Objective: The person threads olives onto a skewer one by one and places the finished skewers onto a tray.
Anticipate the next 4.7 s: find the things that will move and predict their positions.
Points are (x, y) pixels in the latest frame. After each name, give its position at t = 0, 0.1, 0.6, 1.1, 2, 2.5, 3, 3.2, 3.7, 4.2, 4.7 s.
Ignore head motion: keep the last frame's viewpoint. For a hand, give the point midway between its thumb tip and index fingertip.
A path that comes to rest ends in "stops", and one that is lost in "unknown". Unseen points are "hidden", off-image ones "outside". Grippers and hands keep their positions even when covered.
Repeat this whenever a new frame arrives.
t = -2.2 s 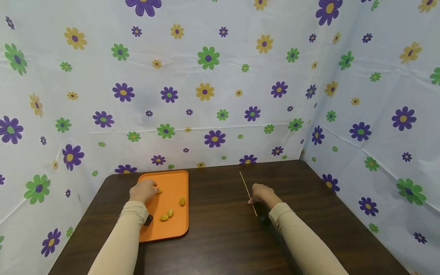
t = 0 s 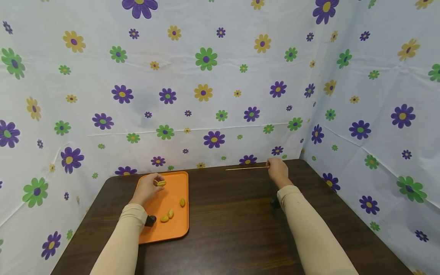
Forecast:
thin wooden skewer: (252, 168) (252, 167) (252, 163) (251, 160) (246, 159) (239, 158) (233, 159) (231, 159) (226, 163) (224, 165) (222, 166)
green olive: (161, 183) (162, 183) (166, 179) (172, 176) (183, 171) (187, 169) (189, 168) (190, 168) (192, 170) stops
left hand: (161, 187) (162, 186) (166, 182) (172, 179) (183, 173) (186, 172) (190, 171) (191, 171) (192, 172) stops
right hand: (270, 168) (271, 168) (271, 163) (268, 161) (262, 161) (257, 160) (252, 159) (250, 160) (245, 162) (243, 164) (241, 164)

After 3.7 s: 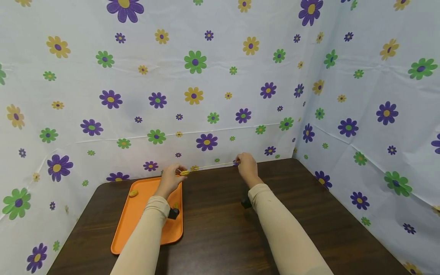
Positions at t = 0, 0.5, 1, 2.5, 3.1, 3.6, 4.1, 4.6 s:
thin wooden skewer: (219, 165) (217, 167) (215, 168) (216, 170) (216, 171) (215, 170) stops
right hand: (238, 163) (236, 165) (234, 166) (235, 170) (234, 170) (233, 170) stops

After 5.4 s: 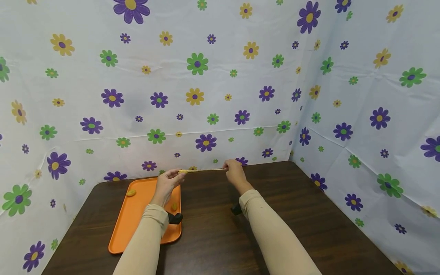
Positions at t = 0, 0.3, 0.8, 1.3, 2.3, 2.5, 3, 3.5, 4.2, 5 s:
thin wooden skewer: (209, 170) (209, 170) (208, 171) (208, 170) (206, 171) (205, 171) (204, 170) (203, 171) stops
left hand: (181, 172) (181, 172) (182, 173) (183, 173) (186, 173) (187, 174) stops
right hand: (227, 171) (226, 172) (226, 172) (226, 171) (224, 172) (223, 171) (222, 171) (221, 171) stops

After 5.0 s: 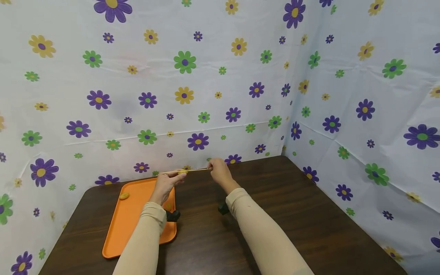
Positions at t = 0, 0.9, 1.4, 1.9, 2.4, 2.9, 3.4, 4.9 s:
thin wooden skewer: (192, 170) (189, 171) (187, 171) (185, 172) (183, 172) (182, 173) (182, 173) (201, 169)
green olive: (182, 172) (183, 172) (184, 172) (185, 172) (187, 172) (188, 173) (188, 174) (211, 172)
left hand: (183, 173) (184, 174) (185, 173) (185, 173) (188, 174) (189, 174) (190, 174) (163, 213)
right hand: (211, 170) (209, 171) (207, 171) (204, 172) (204, 173) (203, 174) (201, 174) (221, 173)

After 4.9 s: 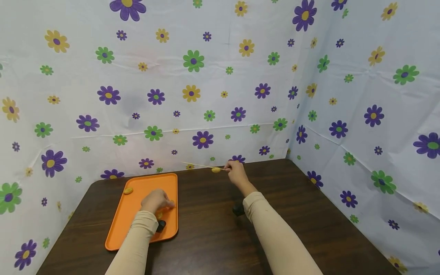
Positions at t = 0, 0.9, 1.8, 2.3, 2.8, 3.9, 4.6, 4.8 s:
thin wooden skewer: (206, 167) (205, 177) (205, 174) (205, 174) (204, 176) (203, 173) stops
green olive: (170, 205) (177, 179) (178, 173) (178, 173) (181, 174) (185, 172) (188, 172) (189, 172)
left hand: (168, 208) (175, 181) (178, 174) (178, 173) (180, 174) (184, 173) (187, 173) (188, 173)

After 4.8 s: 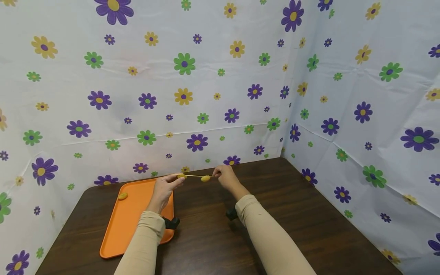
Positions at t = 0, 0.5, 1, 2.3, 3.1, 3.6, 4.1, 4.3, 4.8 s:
thin wooden skewer: (195, 176) (193, 175) (191, 176) (189, 176) (187, 176) (185, 177) (196, 176) (197, 178) (198, 179)
green olive: (206, 179) (204, 179) (202, 178) (199, 177) (197, 178) (196, 178) (206, 177) (207, 180) (208, 181)
green olive: (182, 176) (183, 176) (184, 176) (184, 178) (185, 178) (187, 179) (197, 177) (197, 179) (198, 180)
green olive: hidden hidden hidden hidden hidden hidden (155, 220) (155, 220) (157, 208)
left hand: (181, 177) (182, 177) (182, 177) (183, 179) (186, 179) (187, 180) (152, 203) (151, 218) (155, 211)
right hand: (217, 178) (216, 178) (214, 178) (211, 177) (210, 177) (208, 177) (216, 176) stops

